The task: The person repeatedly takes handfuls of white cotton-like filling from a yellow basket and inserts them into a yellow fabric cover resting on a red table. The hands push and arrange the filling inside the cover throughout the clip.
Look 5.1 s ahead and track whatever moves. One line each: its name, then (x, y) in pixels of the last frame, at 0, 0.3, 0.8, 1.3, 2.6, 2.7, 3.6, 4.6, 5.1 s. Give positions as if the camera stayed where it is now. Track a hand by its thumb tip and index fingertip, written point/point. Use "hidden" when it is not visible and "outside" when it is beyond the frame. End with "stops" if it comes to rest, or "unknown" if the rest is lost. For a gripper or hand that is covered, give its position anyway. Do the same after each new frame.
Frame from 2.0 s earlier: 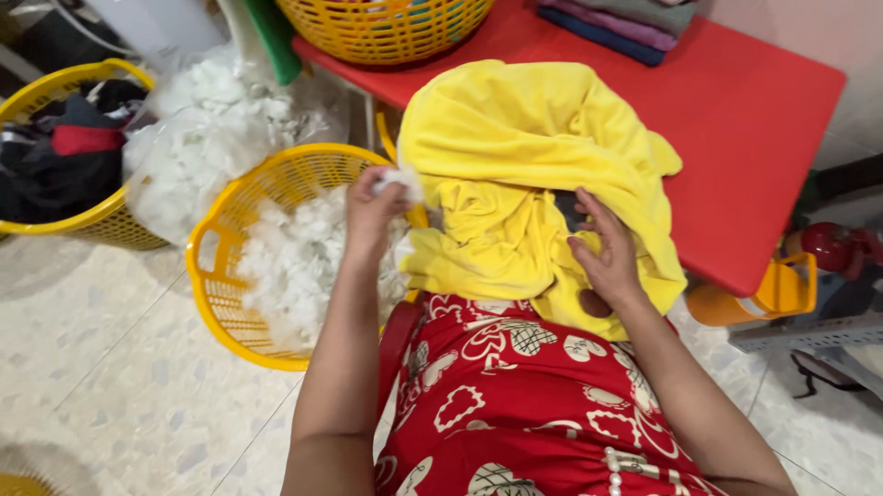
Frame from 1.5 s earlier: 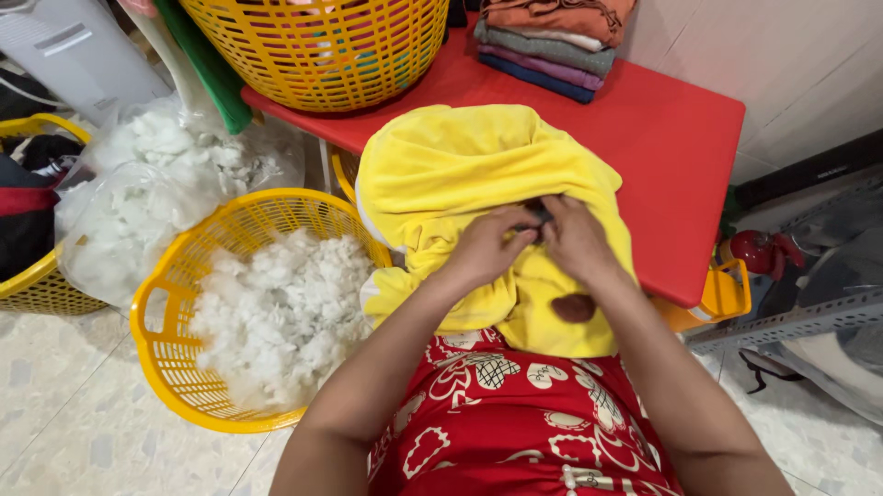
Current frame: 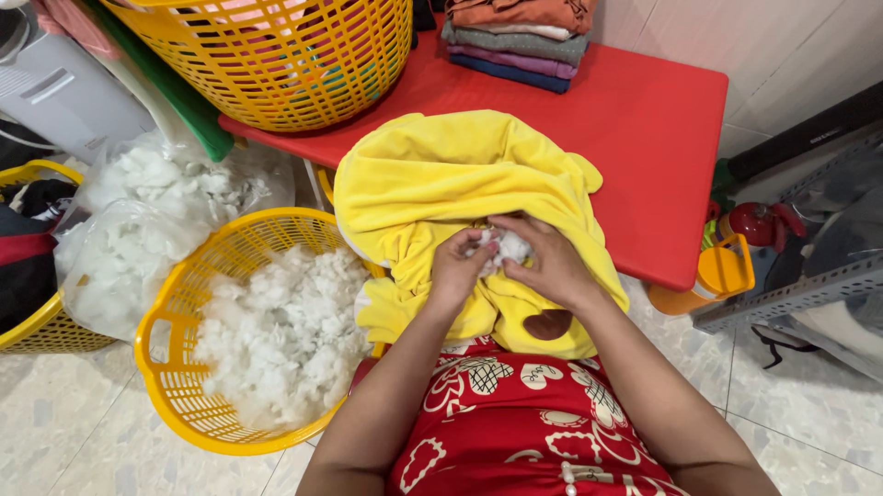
white stuffing wad: (505, 248) (512, 256) (511, 256) (523, 251) (491, 260) (492, 256) (492, 264) (518, 259) (517, 251)
left hand: (493, 247)/(494, 235) (450, 250)/(449, 241) (498, 289)/(483, 268) (394, 255)/(396, 255) (487, 267)/(481, 248) (486, 263)/(481, 248) (476, 257)/(482, 255) (310, 296)/(312, 299) (415, 240)/(412, 230)
right hand: (505, 263)/(497, 223) (501, 264)/(500, 244) (501, 262)/(501, 240) (510, 259)/(508, 238) (496, 278)/(494, 248) (491, 277)/(498, 247) (495, 270)/(491, 259) (515, 266)/(512, 253) (516, 259)/(514, 245)

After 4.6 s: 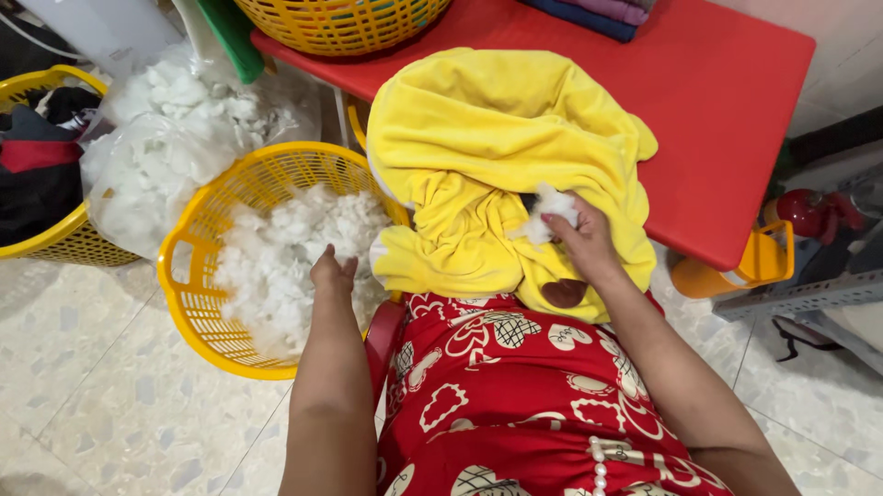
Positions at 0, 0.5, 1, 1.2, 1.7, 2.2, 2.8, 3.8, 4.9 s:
white stuffing wad: (550, 212) (550, 203) (553, 201) (550, 204) (552, 209) (572, 201) (530, 208) (582, 212) hidden
left hand: (332, 239)/(333, 242) (441, 185)/(439, 174) (540, 219)/(532, 212) (532, 218)/(528, 212) (522, 216)/(523, 210) (487, 210)/(490, 199) (544, 226)/(535, 207) (496, 210)/(501, 207) (339, 198)/(340, 193)
right hand: (546, 219)/(544, 205) (548, 212)/(547, 197) (550, 212)/(548, 196) (547, 217)/(542, 203) (551, 214)/(546, 205) (564, 208)/(563, 193) (542, 211)/(529, 194) (588, 211)/(576, 202) (547, 215)/(541, 191)

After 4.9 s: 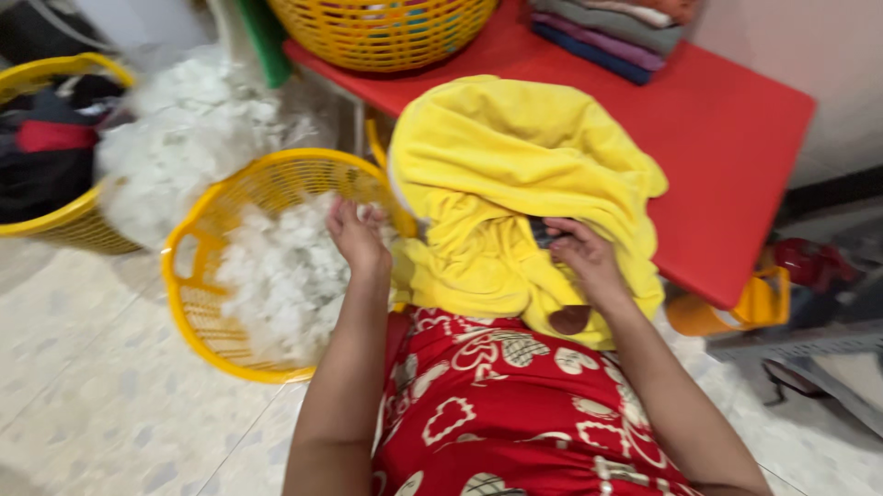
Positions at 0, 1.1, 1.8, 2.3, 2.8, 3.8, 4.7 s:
yellow plush fabric cover: (521, 204) (531, 212) (536, 191) (554, 165) (548, 220) (548, 255) (539, 247)
large white stuffing clump: hidden hidden hidden (579, 115) (567, 192) (581, 249) (563, 235)
left hand: (353, 203)/(354, 199) (553, 212)/(560, 175) (567, 162)/(564, 142) (553, 141)/(563, 95) (538, 210)/(566, 183) (548, 251)/(568, 222) (528, 248)/(532, 219)
right hand: (555, 248)/(551, 225) (605, 199)/(618, 180) (595, 168)/(605, 143) (582, 136)/(594, 106) (578, 215)/(563, 191) (606, 267)/(605, 220) (585, 268)/(592, 215)

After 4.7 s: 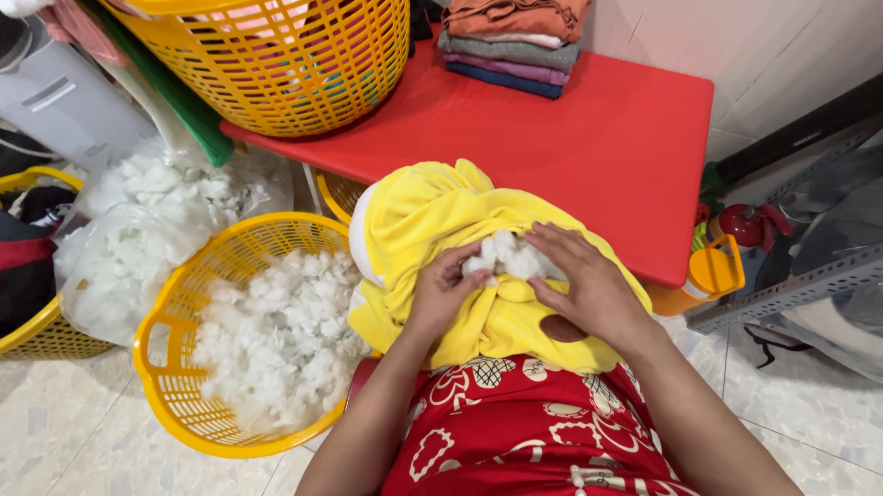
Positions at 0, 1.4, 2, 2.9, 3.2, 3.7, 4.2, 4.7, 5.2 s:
small white stuffing tuft: hidden (433, 251) (438, 269) (295, 252) hidden hidden hidden hidden hidden
left hand: (482, 275)/(480, 247) (446, 257)/(434, 233) (457, 261)/(458, 253) (302, 253)/(298, 256) (320, 296)/(300, 308) (294, 251)/(288, 243) (518, 270)/(508, 228) (498, 265)/(496, 250) (438, 246)/(432, 229)
right hand: (530, 286)/(525, 236) (552, 251)/(552, 240) (532, 262)/(533, 246) (523, 281)/(525, 241) (515, 275)/(522, 237) (500, 274)/(508, 221) (509, 276)/(518, 236) (514, 269)/(516, 256) (511, 265)/(516, 246)

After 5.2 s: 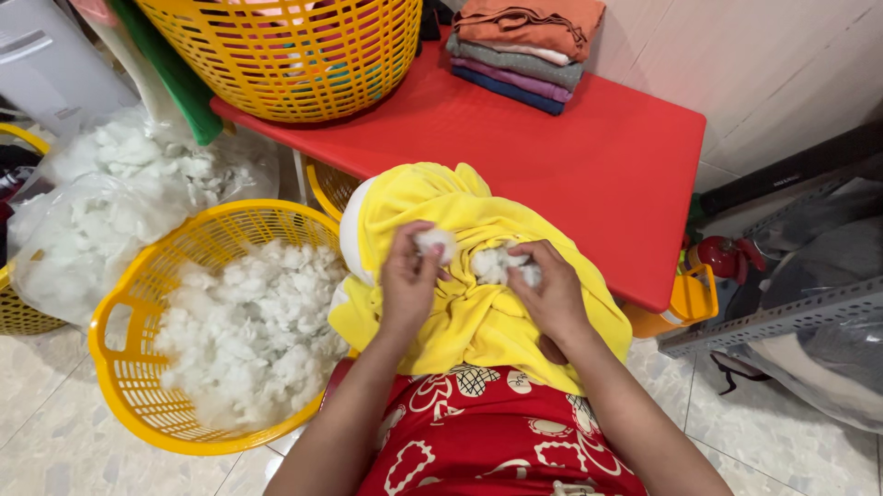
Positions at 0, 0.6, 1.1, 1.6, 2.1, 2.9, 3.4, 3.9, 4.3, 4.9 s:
small white stuffing tuft: (436, 244) (450, 269) (464, 279) (445, 259) (453, 273) (449, 253) (480, 275) (302, 223) (189, 286) hidden
left hand: (436, 247)/(431, 230) (467, 272)/(467, 252) (491, 271)/(493, 264) (453, 250)/(457, 243) (473, 264)/(472, 254) (454, 250)/(448, 235) (499, 274)/(493, 258) (310, 218)/(298, 214) (220, 274)/(192, 287) (423, 250)/(422, 223)
right hand: (508, 274)/(514, 255) (512, 269)/(511, 261) (490, 294)/(500, 252) (500, 280)/(503, 273) (496, 288)/(503, 265) (509, 279)/(506, 271) (497, 308)/(498, 247) (505, 294)/(501, 255) (506, 293)/(498, 257) (518, 281)/(533, 230)

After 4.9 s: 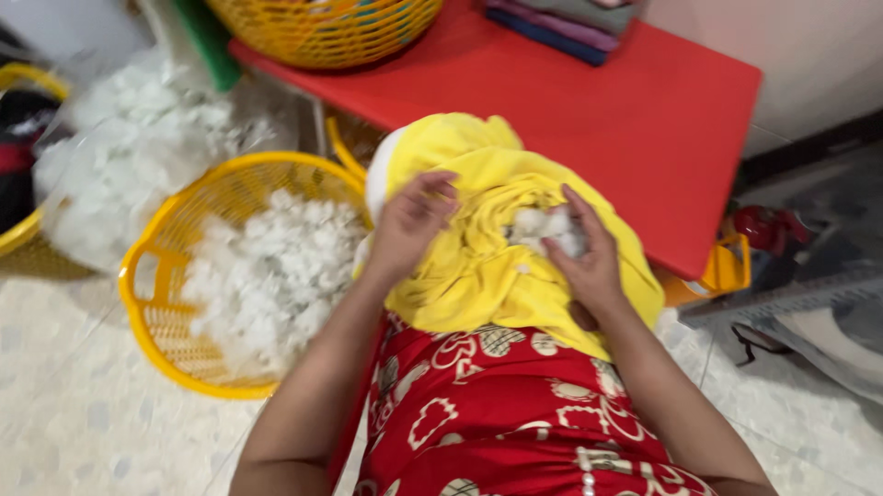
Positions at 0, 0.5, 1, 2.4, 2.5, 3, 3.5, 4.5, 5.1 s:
large white stuffing clump: (545, 229) (548, 232) (549, 233) (543, 243) (544, 243) (525, 232) (526, 245) (546, 245) (553, 241)
left hand: (443, 207)/(443, 178) (522, 302)/(531, 257) (507, 251)/(513, 240) (532, 250)/(521, 234) (529, 249)/(522, 235) (484, 214)/(486, 202) (518, 249)/(522, 235) (293, 234)/(293, 235) (279, 219)/(257, 214)
right hand: (543, 242)/(563, 187) (556, 254)/(569, 199) (552, 241)/(554, 218) (540, 249)/(547, 216) (541, 252)/(546, 220) (552, 256)/(553, 242) (527, 263)/(528, 242) (548, 253)/(551, 242) (557, 250)/(556, 239)

